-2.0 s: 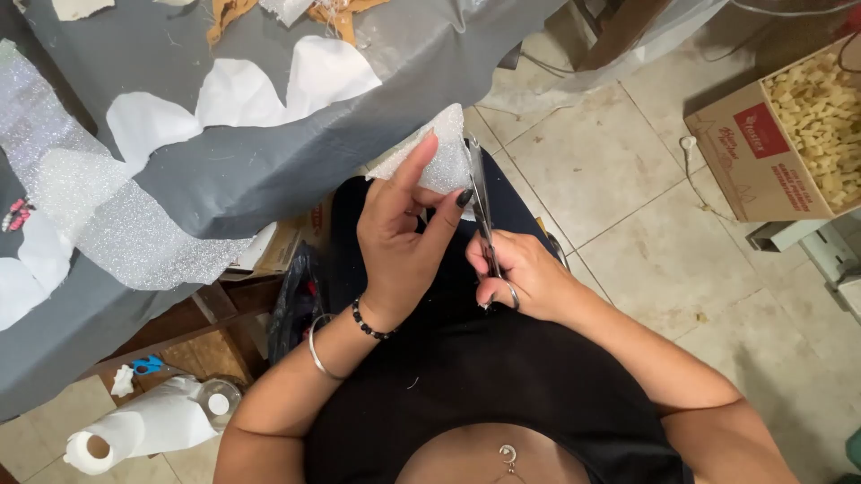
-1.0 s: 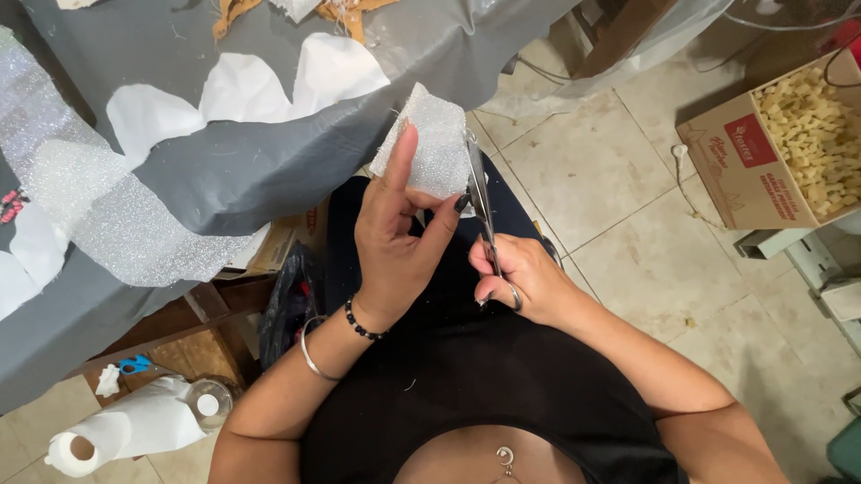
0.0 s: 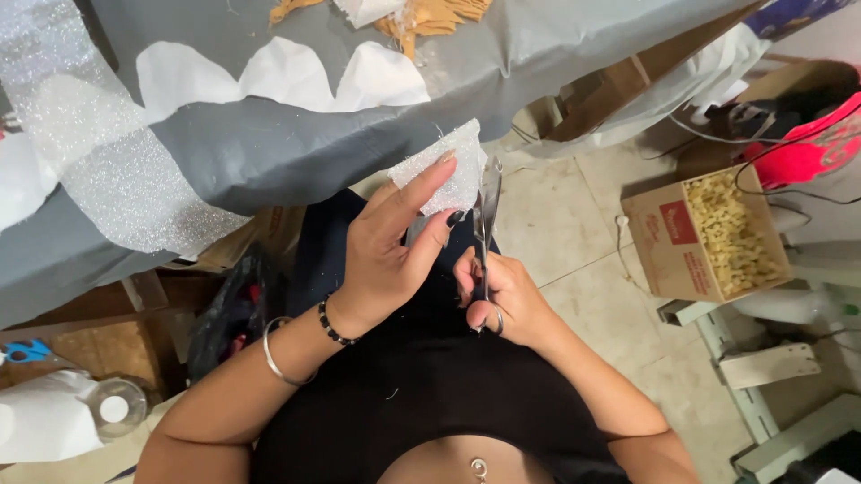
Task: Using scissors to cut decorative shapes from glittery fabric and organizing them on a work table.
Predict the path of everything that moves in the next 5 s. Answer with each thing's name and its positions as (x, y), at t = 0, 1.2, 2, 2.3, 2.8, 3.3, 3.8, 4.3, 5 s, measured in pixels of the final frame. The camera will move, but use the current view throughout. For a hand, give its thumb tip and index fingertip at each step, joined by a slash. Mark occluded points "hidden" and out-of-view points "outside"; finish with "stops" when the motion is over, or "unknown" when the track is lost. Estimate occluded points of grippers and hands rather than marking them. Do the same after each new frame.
metal scissors: (483, 245) (486, 245) (487, 247) (486, 249) (488, 250) (487, 250) (482, 260) (471, 263) (479, 254)
scalloped glittery fabric piece: (447, 168) (449, 174) (449, 179) (448, 181) (448, 185) (443, 187) (440, 195) (427, 201) (433, 205)
left hand: (449, 213)/(445, 163) (453, 220)/(447, 159) (447, 222)/(450, 160) (443, 220)/(447, 161) (443, 223)/(447, 164) (429, 231)/(444, 159) (420, 238)/(443, 167) stops

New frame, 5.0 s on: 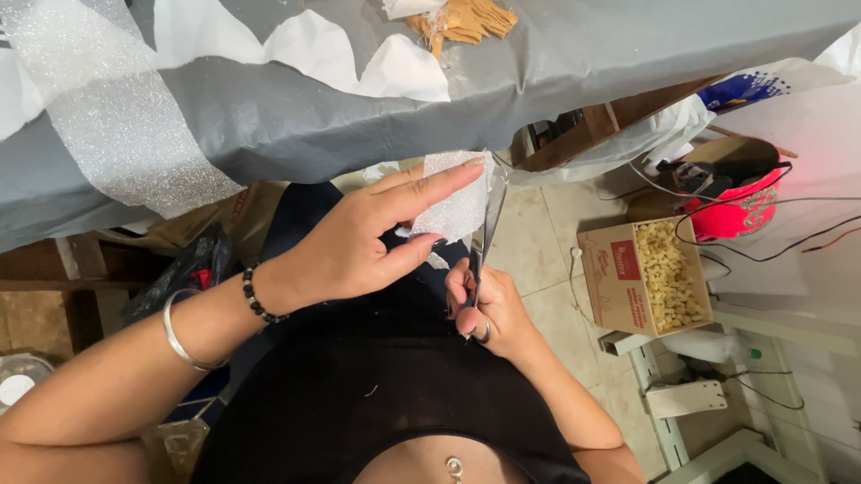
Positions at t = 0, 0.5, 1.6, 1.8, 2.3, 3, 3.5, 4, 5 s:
metal scissors: (478, 255) (477, 258) (444, 264) (441, 262) (444, 262) (444, 268) (443, 266) (437, 264) (431, 262)
scalloped glittery fabric piece: (453, 199) (450, 208) (419, 217) (414, 219) (405, 212) (409, 213) (398, 217) (398, 235) (393, 237)
left hand: (434, 235)/(475, 170) (425, 244)/(477, 177) (390, 241)/(458, 172) (381, 245)/(451, 172) (397, 242)/(423, 189) (420, 228)/(412, 234) (403, 196)/(415, 208) (407, 199)/(417, 221) (406, 199)/(380, 235)
right hand: (473, 324)/(463, 304) (473, 331)/(459, 305) (465, 334)/(460, 312) (462, 333)/(466, 314) (467, 337)/(475, 315) (467, 344)/(470, 313) (465, 341)/(470, 315) (461, 342)/(458, 308) (456, 347)/(451, 305)

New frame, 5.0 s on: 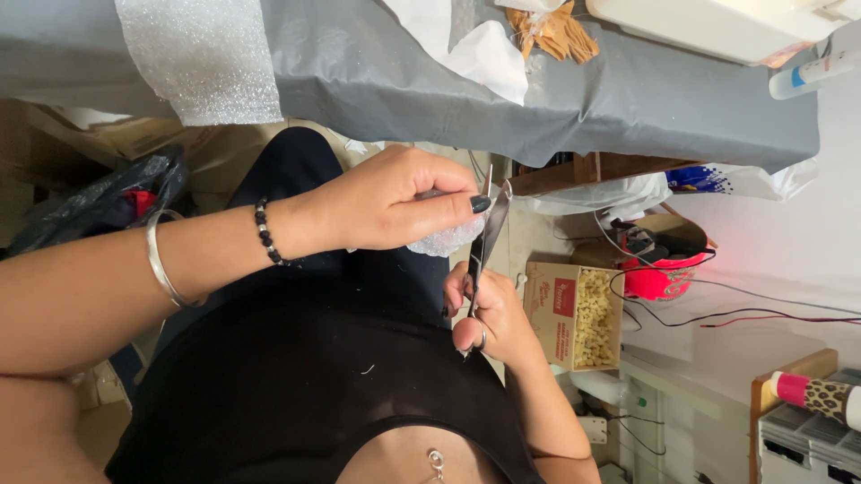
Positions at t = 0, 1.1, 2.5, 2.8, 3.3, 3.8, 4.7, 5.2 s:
metal scissors: (478, 263) (478, 258) (757, 36) (633, 14) outside outside stops
scalloped glittery fabric piece: (449, 229) (445, 212) (275, 278) (222, 251) (245, 236) (297, 74) outside outside
left hand: (475, 195)/(436, 223) (479, 221)/(469, 199) (319, 233)/(362, 211) (256, 217)/(294, 231) (281, 202)/(270, 250) (244, 4)/outside outside outside
right hand: (460, 351)/(452, 306) (460, 342)/(458, 310) (617, 97)/(625, 85) outside (518, 27)/outside (333, 277)/(296, 180) (365, 7)/outside (318, 25)/outside

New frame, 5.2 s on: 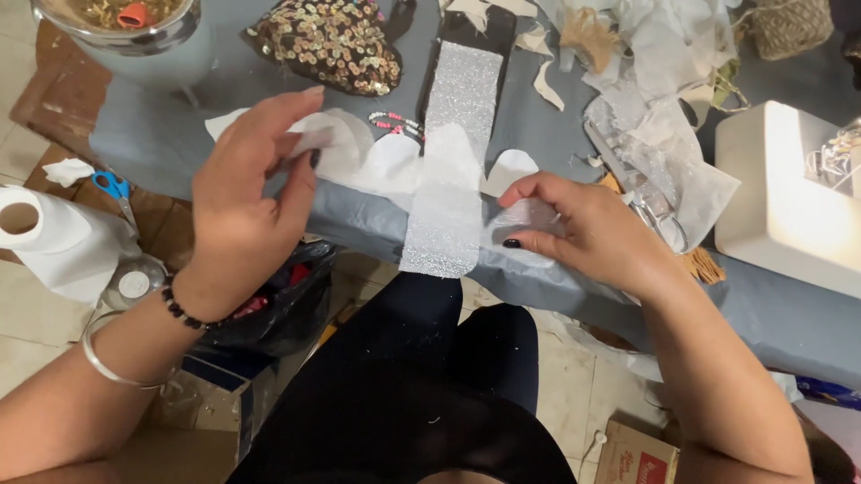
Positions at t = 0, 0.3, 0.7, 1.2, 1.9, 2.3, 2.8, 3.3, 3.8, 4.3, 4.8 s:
scalloped glittery fabric piece: (417, 195) (405, 205) (412, 198) (435, 176) (481, 186) (481, 186) (481, 186) (468, 173) (463, 186) (445, 165) (480, 151)
rectangular glittery fabric strip: (452, 161) (452, 161) (466, 176) (571, 145) (585, 148) (585, 148) (585, 148) (585, 148) (570, 147) (577, 145) (577, 145)
left hand: (295, 158)/(314, 105) (279, 156)/(317, 132) (376, 216)/(399, 187) (402, 200)/(381, 188) (477, 48)/(455, 51) (463, 147)/(450, 30) (495, 151)/(496, 112) (439, 194)/(439, 164) (443, 210)/(450, 195) (425, 175)/(420, 191) (443, 174)/(455, 154)
right hand: (514, 240)/(507, 208) (495, 138)/(502, 112) (506, 131)/(515, 130) (686, 62)/(691, 49) (548, 92)/(519, 79) (529, 94)/(502, 68) (561, 72)/(541, 41) outside (599, 137)/(590, 132) (503, 214)/(501, 155) (635, 104)/(630, 100)

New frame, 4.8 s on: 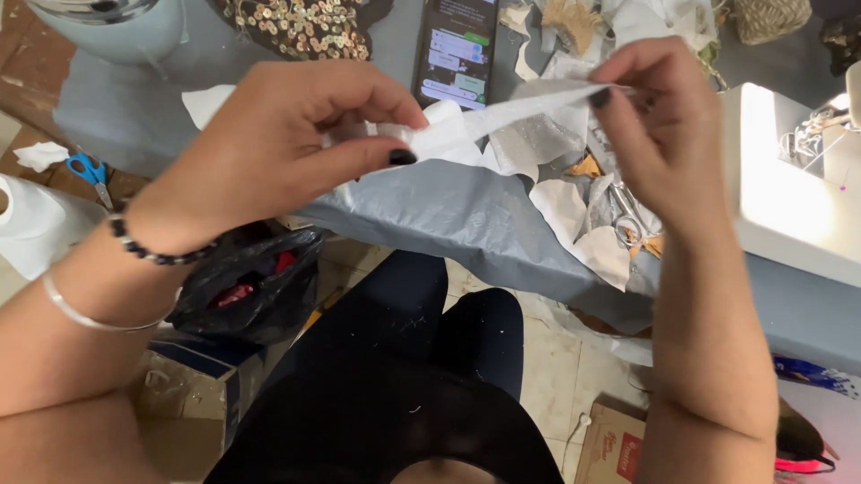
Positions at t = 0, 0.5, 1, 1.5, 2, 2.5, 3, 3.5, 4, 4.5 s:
metal scissors: (626, 212) (626, 212) (626, 212) (626, 212) (626, 212) (626, 212) (627, 199) (631, 179) (749, 153) outside
scalloped glittery fabric piece: (451, 132) (400, 138) (426, 193) stops
rectangular glittery fabric strip: (538, 132) (538, 132) (553, 114) (712, 123) (728, 80) (704, 70) (634, 33) (614, 2) outside outside
left hand: (408, 152)/(419, 131) (324, 114)/(354, 99) (443, 173)/(469, 152) (660, 61)/(638, 168) (681, 100)/(677, 105) (686, 47)/outside (615, 7)/(598, 15) outside outside outside
right hand: (600, 85)/(595, 80) (542, 179)/(530, 189) (573, 135)/(563, 128) (764, 89)/(741, 58) (790, 90)/(790, 40) (770, 97)/(808, 29) (648, 234)/(636, 195) (660, 221)/(652, 185) (752, 144)/(750, 138) outside

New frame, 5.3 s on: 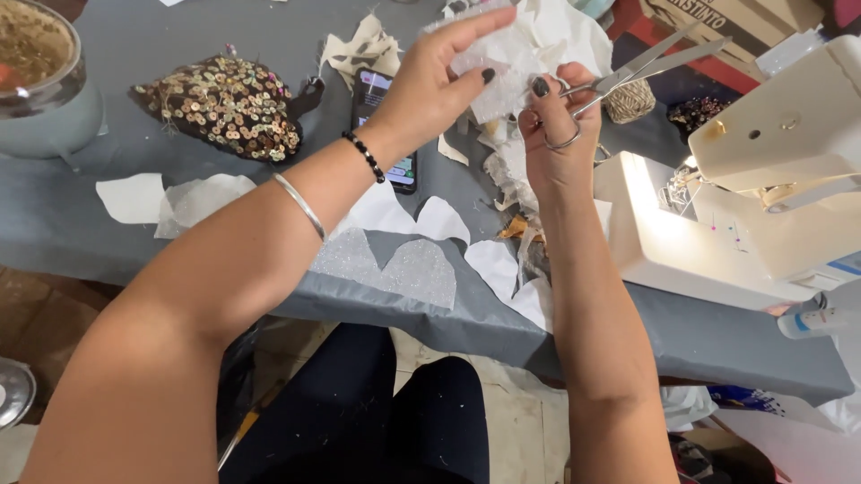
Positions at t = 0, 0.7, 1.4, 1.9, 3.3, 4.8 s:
metal scissors: (601, 86) (590, 84) (465, 125) (480, 114) (474, 117) (467, 105)
rectangular glittery fabric strip: (491, 60) (475, 7) outside outside outside outside
left hand: (481, 71)/(512, 13) (471, 54)/outside outside (449, 21)/outside (457, 8)/outside (427, 27)/outside
right hand: (539, 83)/(562, 77) (533, 83)/(529, 90) (462, 159)/(440, 180) (471, 148)/(453, 166) (458, 148)/(450, 164) (447, 145)/(451, 165)

